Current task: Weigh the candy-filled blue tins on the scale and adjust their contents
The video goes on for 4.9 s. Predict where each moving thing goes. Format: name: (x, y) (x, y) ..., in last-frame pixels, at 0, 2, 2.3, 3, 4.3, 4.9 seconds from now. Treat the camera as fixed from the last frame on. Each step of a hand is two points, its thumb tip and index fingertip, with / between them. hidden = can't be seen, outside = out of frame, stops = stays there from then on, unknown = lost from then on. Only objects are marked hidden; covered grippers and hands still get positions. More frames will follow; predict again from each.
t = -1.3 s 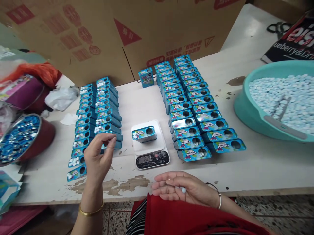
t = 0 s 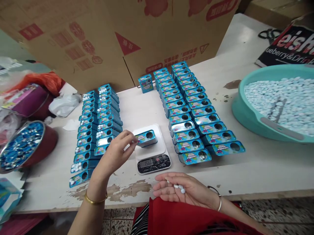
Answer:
blue candy tin: (146, 138) (146, 90) (147, 86) stops
blue candy tin: (104, 150) hidden hidden (122, 150) (145, 136) (145, 136)
handful of white candies: (179, 187) hidden hidden (178, 201) (182, 187) (174, 151)
left hand: (137, 142)/(138, 144) (145, 93)/(146, 88) (143, 92)/(142, 85) (122, 155)/(122, 154) (173, 185)/(174, 186) (148, 133)/(148, 133)

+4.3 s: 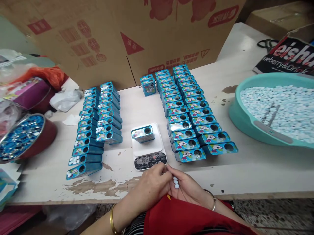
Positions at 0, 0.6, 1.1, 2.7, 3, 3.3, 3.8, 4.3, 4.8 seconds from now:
handful of white candies: (176, 182) (170, 147) (168, 150) hidden hidden hidden hidden hidden hidden
left hand: (167, 181)/(169, 181) (146, 129)/(146, 130) (165, 154)/(171, 148) (130, 139)/(134, 132) (144, 141)/(151, 130) (129, 141)/(129, 131) (129, 153)/(130, 147) (128, 147)/(129, 140) (140, 146)/(141, 136)
right hand: (164, 166)/(158, 168) (163, 132)/(156, 132) (165, 133)/(154, 133) (254, 117)/(252, 106) unknown

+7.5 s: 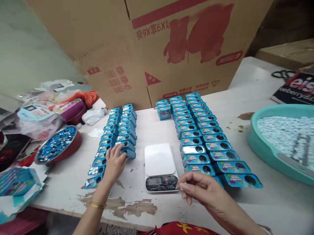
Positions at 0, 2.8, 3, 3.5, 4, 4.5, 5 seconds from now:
blue candy tin: (124, 151) (157, 152) stops
right hand: (181, 183)/(179, 186) (288, 112)/(283, 112) (261, 118)/(263, 118) (161, 150)/(157, 151) (170, 144)/(169, 144) (166, 149)/(167, 151) (160, 150)/(164, 155)

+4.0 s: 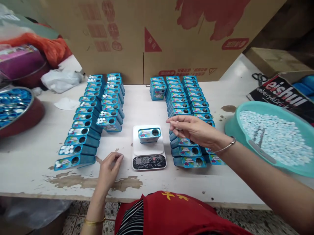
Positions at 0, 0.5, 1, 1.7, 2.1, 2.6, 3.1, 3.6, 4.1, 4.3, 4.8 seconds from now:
blue candy tin: (150, 134) (150, 134) (150, 134) (153, 138) (152, 138) (151, 131) (150, 132) (150, 132) (150, 132) (149, 127) (158, 89)
handful of white candies: hidden hidden hidden (164, 147) (165, 148) (177, 157) hidden hidden hidden hidden hidden
left hand: (123, 157)/(123, 159) (122, 156)/(122, 158) (131, 151)/(128, 145) (141, 140)/(152, 133) (141, 141)/(151, 136) (152, 138)/(148, 129) (120, 135)/(119, 125) (133, 136)/(131, 125) (148, 140)/(146, 125) (151, 129)/(151, 120) (159, 93)/(160, 85)
right hand: (170, 124)/(167, 124) (165, 128)/(164, 132) (160, 129)/(162, 136) (165, 136)/(161, 138) (164, 137)/(160, 140) (175, 147)/(169, 148) (170, 170)/(165, 175) (170, 174)/(162, 177) (169, 135)/(161, 138) (170, 140)/(161, 143) (185, 143)/(172, 148)

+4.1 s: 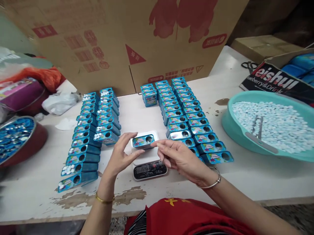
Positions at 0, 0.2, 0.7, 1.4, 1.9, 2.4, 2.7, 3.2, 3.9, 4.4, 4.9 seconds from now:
blue candy tin: (144, 142) (143, 137) (148, 98) (151, 101) stops
blue candy tin: (105, 136) (105, 136) (105, 136) (114, 138) (144, 142) stops
left hand: (143, 150)/(139, 136) (145, 139)/(144, 130) (150, 101)/(149, 94) (122, 142)/(120, 143) (149, 144)/(146, 139) (117, 154)/(117, 147) (129, 153)/(130, 145) (132, 150)/(134, 143) (129, 151)/(129, 144) (134, 149)/(136, 141) (150, 152)/(148, 138)
right hand: (157, 145)/(152, 147) (159, 149)/(153, 152) (175, 150)/(166, 155) (170, 183)/(162, 183) (178, 183)/(169, 185) (170, 177)/(168, 183) (162, 159)/(162, 167) (149, 140)/(144, 139) (167, 141)/(167, 142) (147, 139)/(146, 142) (155, 134)/(154, 137)

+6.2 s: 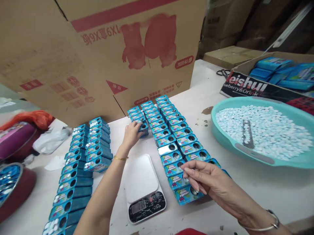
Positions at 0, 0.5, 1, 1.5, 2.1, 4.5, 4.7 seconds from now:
blue candy tin: (97, 164) (97, 165) (134, 177) stops
left hand: (143, 131)/(143, 124) (105, 168)/(101, 164) (137, 181)/(133, 182) (108, 191)/(106, 186) (113, 200)/(114, 194) unknown
right hand: (184, 167)/(181, 171) (168, 200)/(164, 203) (171, 230)/(167, 226) outside (140, 189)/(140, 186) (232, 95)/(232, 93) (131, 144)/(133, 139)

